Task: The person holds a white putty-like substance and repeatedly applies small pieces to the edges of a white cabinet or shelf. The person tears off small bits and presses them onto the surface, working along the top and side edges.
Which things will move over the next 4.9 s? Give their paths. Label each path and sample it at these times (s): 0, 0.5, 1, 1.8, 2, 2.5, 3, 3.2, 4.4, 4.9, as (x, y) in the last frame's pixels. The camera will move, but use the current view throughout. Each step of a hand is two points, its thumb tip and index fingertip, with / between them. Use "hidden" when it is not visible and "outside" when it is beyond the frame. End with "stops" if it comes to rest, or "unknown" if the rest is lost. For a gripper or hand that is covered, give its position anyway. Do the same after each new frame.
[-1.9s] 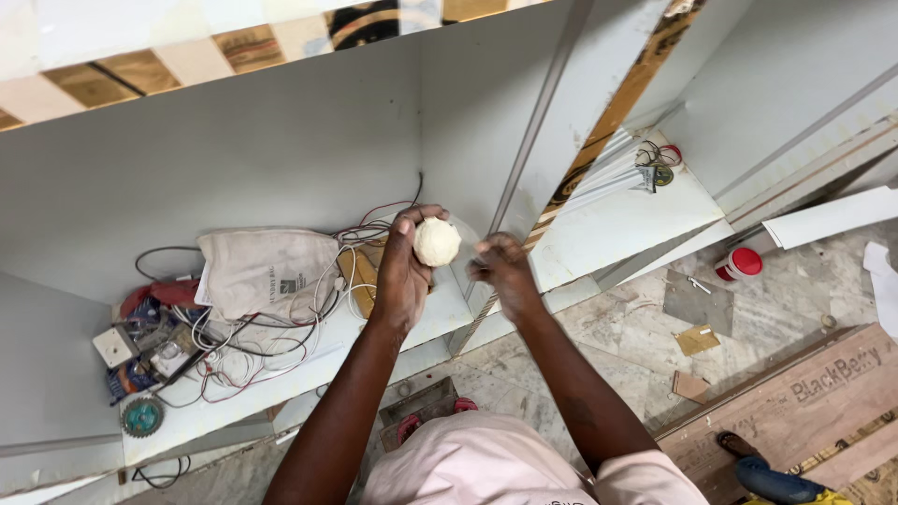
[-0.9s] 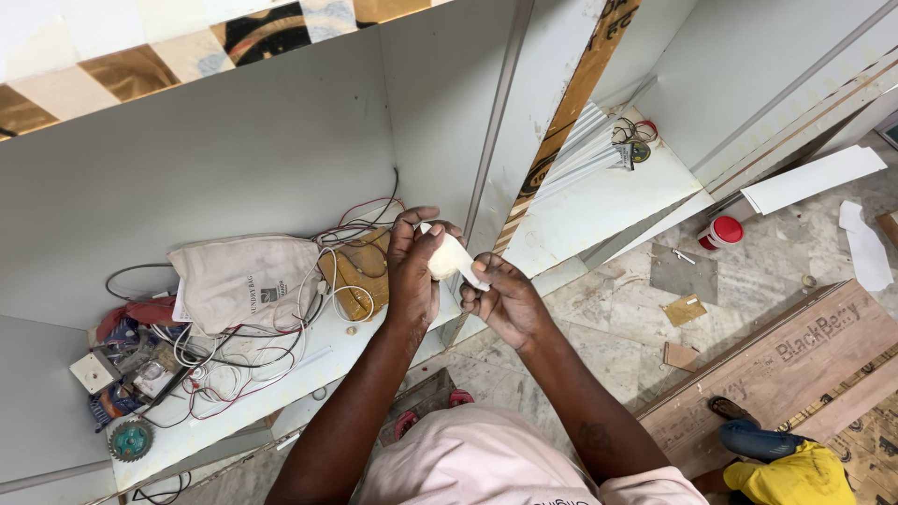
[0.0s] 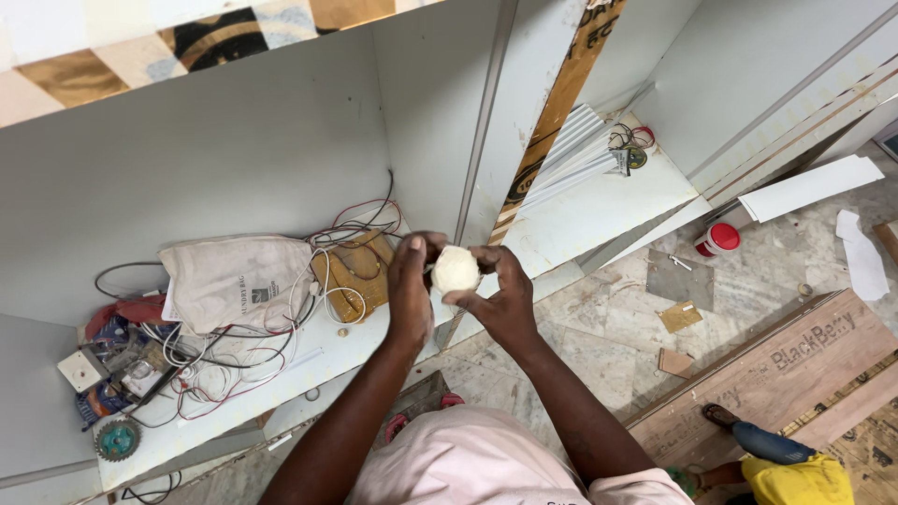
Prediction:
ball of white masking tape: (455, 271) (450, 306) (442, 281) (448, 282) (450, 284) (448, 285) (455, 283) (453, 283) (443, 279) (424, 273)
strip of masking tape: hidden hidden hidden hidden hidden hidden (507, 203) (502, 206) (465, 194) (473, 216)
left hand: (417, 240)/(436, 240) (426, 253)/(457, 291) (415, 246)/(439, 253) (427, 245)/(447, 254) (428, 247)/(448, 256) (425, 249)/(446, 256) (434, 243)/(456, 255) (430, 245)/(452, 255) (434, 265)/(439, 253) (394, 253)/(425, 249)
right hand: (445, 301)/(472, 253) (533, 198)/(525, 190) (510, 195)/(500, 178) (509, 198)/(501, 183) (508, 198)/(499, 171) (505, 198)/(502, 184) (514, 201)/(518, 206) (524, 201)/(523, 203) (445, 232)/(444, 208) (492, 233)/(492, 228)

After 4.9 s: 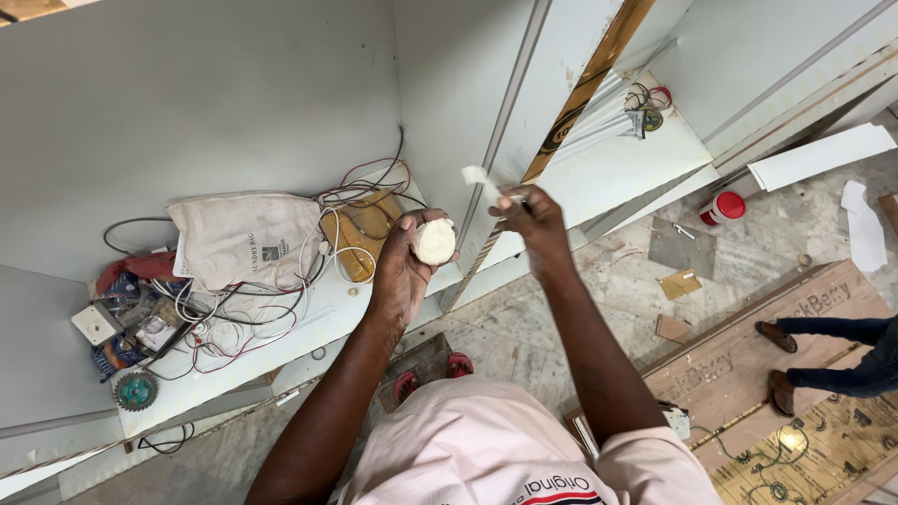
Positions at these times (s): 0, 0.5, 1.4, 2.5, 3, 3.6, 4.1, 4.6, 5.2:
ball of white masking tape: (434, 241) (453, 255) (448, 251) (441, 256) (447, 262) (457, 268) (451, 273) (482, 261) (479, 266)
strip of masking tape: (483, 182) (471, 235) (468, 248) hidden hidden hidden hidden hidden hidden
left hand: (403, 221)/(434, 217) (421, 235)/(451, 218) (426, 232)/(452, 227) (420, 228)/(428, 219) (413, 230)/(440, 219) (434, 252)/(454, 247) (444, 235)/(456, 256) (476, 242)/(485, 239) (505, 277)/(459, 223)
right hand: (503, 201)/(503, 195) (498, 227)/(499, 236) (491, 243)/(485, 250) (469, 260)/(467, 267) (475, 274)/(469, 253) (448, 290)/(471, 257) (479, 258)/(478, 257) (525, 163)/(517, 157) (504, 170)/(503, 160)

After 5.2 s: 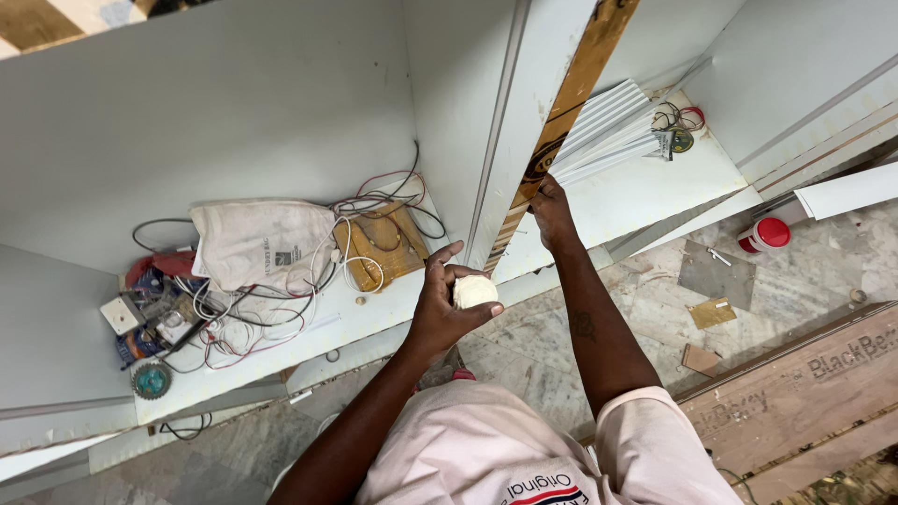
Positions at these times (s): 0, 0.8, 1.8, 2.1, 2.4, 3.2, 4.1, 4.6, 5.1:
ball of white masking tape: (474, 293) (472, 286) (470, 290) (476, 298) (472, 296) (452, 288) (413, 271) (423, 266) (416, 263)
strip of masking tape: hidden hidden (534, 194) (527, 203) (532, 195) (554, 216) (449, 202) (456, 257) (447, 259)
left hand: (499, 309)/(460, 246) (502, 301)/(453, 271) (474, 276)/(475, 266) (485, 283)/(484, 271) (482, 285)/(479, 271) (461, 301)/(458, 267) (424, 294)/(414, 242) (445, 289)/(425, 240) (418, 275)/(427, 231)
right hand: (521, 188)/(521, 177) (537, 196)/(530, 185) (553, 187)/(549, 176) (533, 192)/(531, 192) (544, 193)/(541, 193) (577, 220)/(574, 219) (463, 220)/(474, 206) (503, 276)/(500, 263) (484, 287)/(490, 275)

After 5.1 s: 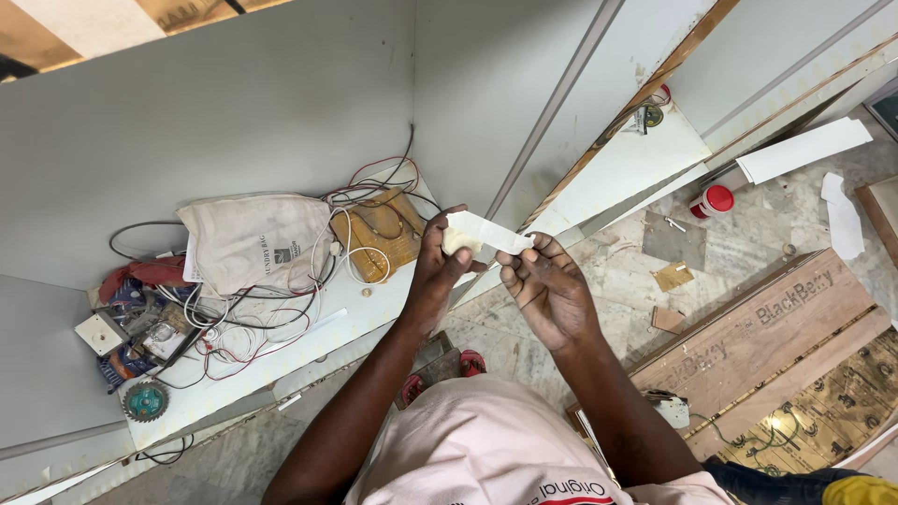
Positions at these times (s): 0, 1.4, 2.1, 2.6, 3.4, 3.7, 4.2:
ball of white masking tape: (459, 241) (488, 273) (530, 259) (481, 284) (494, 275) (509, 278) (505, 277)
left hand: (468, 250)/(461, 211) (478, 246)/(489, 243) (498, 228)/(522, 231) (487, 247)/(484, 258) (494, 260)/(497, 258) (511, 258)/(510, 259) (508, 259)/(506, 259)
right hand: (532, 254)/(534, 242) (514, 283)/(511, 275) (519, 286)/(556, 247) (498, 292)/(502, 273) (527, 184)/(524, 176) (522, 184)/(521, 169) (519, 187)/(519, 175)

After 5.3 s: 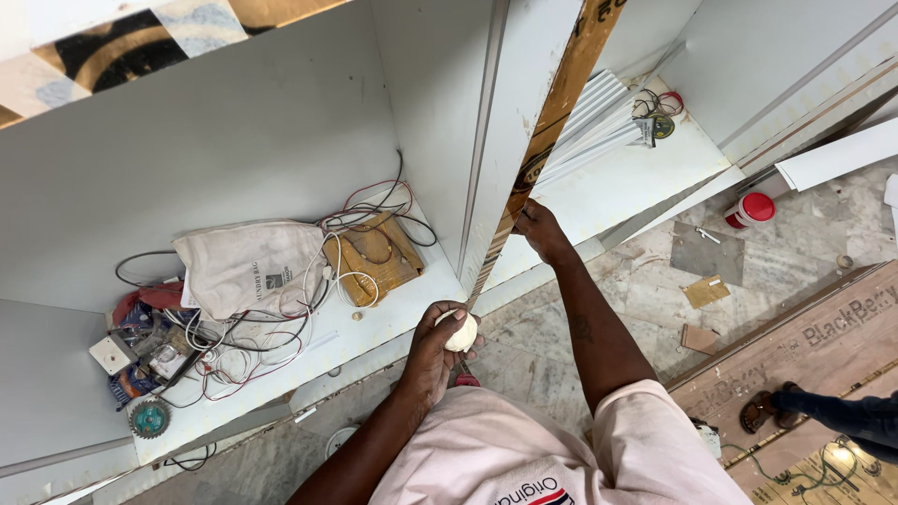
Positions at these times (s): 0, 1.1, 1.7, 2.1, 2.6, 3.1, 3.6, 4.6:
ball of white masking tape: (457, 330) (452, 337) (423, 332) (421, 301) (435, 302) (427, 296) (434, 298) (445, 315)
strip of masking tape: hidden (500, 235) (376, 255) (475, 251) (456, 297) (457, 310) (457, 317) (465, 333)
left hand: (459, 313)/(463, 310) (455, 322)/(459, 314) (410, 331)/(420, 303) (397, 299)/(414, 272) (431, 311)/(432, 278) (426, 300)/(421, 271) (418, 287)/(428, 273) (409, 287)/(453, 295)
right hand: (512, 215)/(506, 206) (511, 250)/(510, 246) (392, 284)/(392, 273) (504, 264)/(500, 265) (496, 322)/(486, 312) (488, 331)/(479, 320) (482, 326)/(478, 327) (480, 320)/(479, 318)

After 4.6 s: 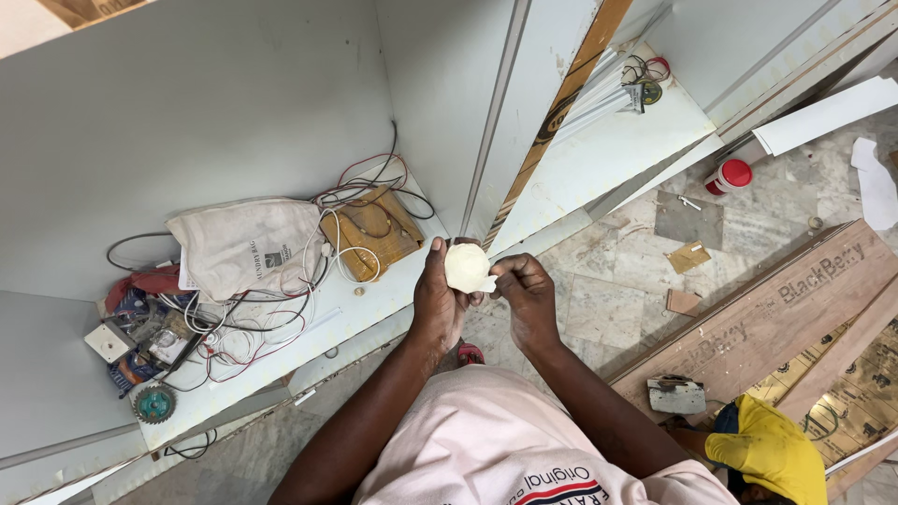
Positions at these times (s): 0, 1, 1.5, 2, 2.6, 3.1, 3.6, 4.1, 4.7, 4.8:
ball of white masking tape: (466, 267) (461, 280) (473, 290) (460, 272) (424, 292) (424, 294) (458, 282) (466, 283) stops
strip of masking tape: hidden hidden hidden hidden hidden hidden (499, 225) (502, 214) (516, 206) (517, 202)
left hand: (431, 239)/(471, 248) (425, 244)/(440, 239) (498, 287)/(484, 280) (472, 274)/(461, 249) (438, 286)/(427, 274) (439, 288)/(428, 275) (476, 279)/(465, 261) (484, 282)/(472, 264) stops
right hand: (498, 271)/(496, 270) (456, 305)/(469, 266) (508, 260)/(485, 235) (463, 269)/(458, 261) (471, 193)/(466, 194) (482, 200)/(481, 206) (502, 230)/(506, 242) (478, 213)/(510, 203) (526, 206)/(527, 204) (528, 201)/(527, 198)

